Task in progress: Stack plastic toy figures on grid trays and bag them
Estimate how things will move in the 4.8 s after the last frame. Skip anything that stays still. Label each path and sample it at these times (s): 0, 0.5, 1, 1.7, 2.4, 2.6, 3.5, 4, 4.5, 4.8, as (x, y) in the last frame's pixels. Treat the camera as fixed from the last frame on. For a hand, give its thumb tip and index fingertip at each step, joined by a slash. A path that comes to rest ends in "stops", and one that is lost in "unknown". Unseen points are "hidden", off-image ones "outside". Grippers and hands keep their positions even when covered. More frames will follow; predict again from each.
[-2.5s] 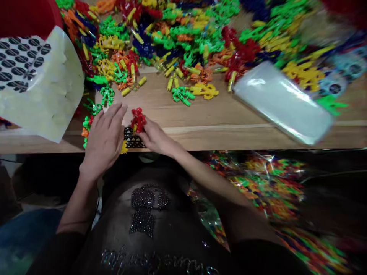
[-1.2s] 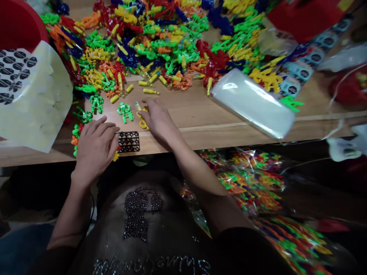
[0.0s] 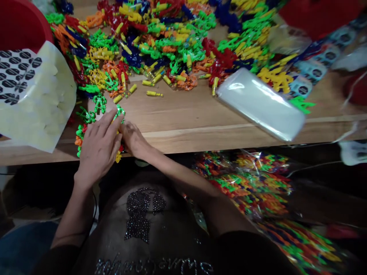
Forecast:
black grid tray: (122, 144) (125, 143) (127, 142) (129, 144) (131, 141) (133, 141) (126, 145) (132, 143) stops
orange toy figure: hidden (178, 80) (156, 118) (166, 122) (130, 151) (129, 151) (123, 155) stops
green toy figure: hidden hidden hidden (129, 126) (129, 126) (129, 126) (130, 138) hidden hidden hidden
blue toy figure: hidden hidden hidden (153, 119) (153, 119) (153, 119) (153, 119) (156, 117) (156, 126) (135, 124)
left hand: (120, 134)/(123, 116) (117, 134)/(119, 125) (118, 135)/(122, 126) (123, 137)/(123, 122) (126, 137)/(127, 120) (130, 141)/(131, 123) (123, 137)/(127, 118) (125, 135)/(127, 137) (122, 134)/(127, 122) (122, 134)/(127, 115)
right hand: (122, 138)/(113, 131) (172, 35)/(177, 23) (152, 69)/(151, 62) (167, 137)/(166, 135) (129, 154)/(122, 150) (128, 152)/(121, 151) (130, 145)/(122, 140) (145, 131)/(144, 131) (159, 138)/(159, 126) (134, 134)/(126, 122)

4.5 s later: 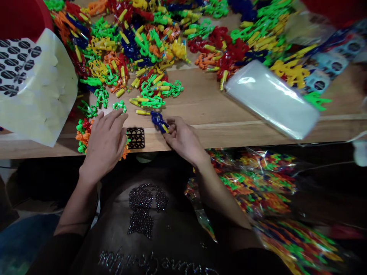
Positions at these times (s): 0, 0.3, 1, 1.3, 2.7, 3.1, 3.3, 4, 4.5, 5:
blue toy figure: (159, 121) (138, 118) hidden hidden hidden hidden hidden hidden hidden hidden
yellow toy figure: hidden hidden hidden hidden (168, 96) (168, 96) (170, 101) (145, 129) (125, 153) (125, 153)
green toy figure: hidden hidden hidden hidden (162, 114) (162, 114) (162, 114) (162, 114) (159, 119) (153, 127)
left hand: (124, 129)/(130, 117) (124, 129)/(130, 109) (127, 129)/(131, 120) (125, 130)/(129, 120) (126, 129)/(129, 119) (127, 131)/(130, 119) (127, 133)/(133, 119) (141, 137)/(138, 118) (122, 138)/(130, 125) (124, 133)/(131, 121)
right hand: (163, 134)/(163, 122) (137, 129)/(128, 117) (148, 111)/(142, 98) (120, 104)/(114, 88) (164, 43)/(174, 32) (176, 112)/(172, 106) (172, 114)/(171, 95) (135, 154)/(124, 145) (155, 115)/(147, 117) (161, 117)/(149, 116)

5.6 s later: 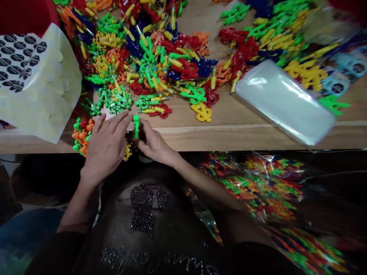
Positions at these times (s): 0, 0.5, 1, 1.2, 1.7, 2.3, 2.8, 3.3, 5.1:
red toy figure: (161, 112) (161, 112) (161, 112) (161, 112) (158, 114) (165, 107) (154, 116) (133, 130) hidden
left hand: (123, 134)/(135, 116) (126, 133)/(136, 116) (138, 131)/(142, 113) (136, 133)/(137, 131) (127, 133)/(139, 123) (129, 134)/(140, 124) (127, 130)/(141, 110) (131, 130)/(141, 108) (142, 140)/(143, 137)
right hand: (137, 141)/(132, 120) (134, 138)/(132, 125) (131, 147)/(124, 135) (132, 143)/(125, 134) (157, 116)/(153, 111) (146, 122)/(144, 117) (150, 133)/(147, 125) (131, 131)/(126, 134) (135, 149)/(129, 142)

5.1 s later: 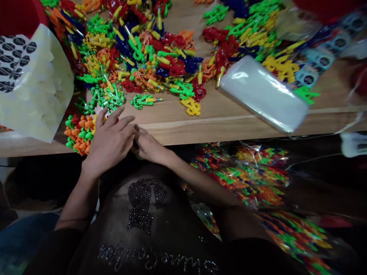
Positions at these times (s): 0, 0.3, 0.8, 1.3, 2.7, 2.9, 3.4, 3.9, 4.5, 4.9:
green toy figure: (140, 101) (142, 100) (138, 119) hidden hidden hidden hidden hidden hidden hidden
yellow toy figure: hidden hidden hidden hidden (153, 88) (153, 88) (149, 130) hidden hidden hidden
green toy figure: (183, 89) (183, 89) (183, 89) (183, 89) (183, 89) (183, 89) (183, 89) (183, 89) (183, 89) (157, 111)
left hand: (135, 135)/(137, 133) (142, 136)/(134, 137) (127, 124)/(135, 105) (131, 127)/(133, 128) (132, 124)/(136, 118) (132, 125)/(135, 118) (132, 126)/(138, 113) (146, 136)/(140, 117) (140, 137)/(138, 128) (140, 136)/(137, 119)
right hand: (130, 146)/(124, 139) (153, 104)/(148, 100) (136, 135)/(126, 126) (132, 135)/(126, 133) (137, 119)/(129, 114) (154, 102)/(152, 93) (139, 141)/(132, 134) unknown

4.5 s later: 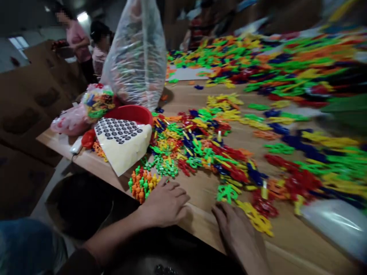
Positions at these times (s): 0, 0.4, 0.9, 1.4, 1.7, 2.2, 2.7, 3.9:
green toy figure: (227, 193) (214, 195) (200, 200) hidden hidden hidden hidden hidden
yellow toy figure: (256, 218) (256, 218) (256, 218) (256, 218) (256, 218) (256, 218) (205, 203) hidden
left hand: (190, 209)/(188, 199) (190, 208)/(191, 191) (180, 192)/(193, 185) (192, 198)/(196, 184) (189, 196)/(187, 197) (187, 197)/(189, 194) (193, 200)/(190, 191) (201, 215)/(205, 205)
right hand: (215, 204)/(213, 202) (215, 205)/(218, 208) (190, 205)/(187, 195) (176, 207)/(171, 191) (206, 202)/(199, 194) (226, 205)/(215, 196) (224, 205)/(206, 194) (180, 208)/(176, 196)

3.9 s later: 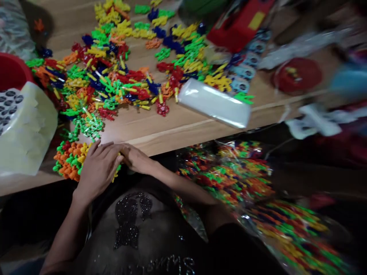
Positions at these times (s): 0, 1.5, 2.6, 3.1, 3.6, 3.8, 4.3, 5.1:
black grid tray: hidden (125, 139) (113, 156) stops
clear plastic bag: hidden (245, 26) (151, 107) hidden (67, 113) (103, 112) (87, 139) (110, 77)
left hand: (122, 157)/(125, 146) (163, 125)/(172, 118) (158, 91)/(145, 111) unknown
right hand: (118, 159)/(111, 153) outside (172, 83)/(172, 74) unknown

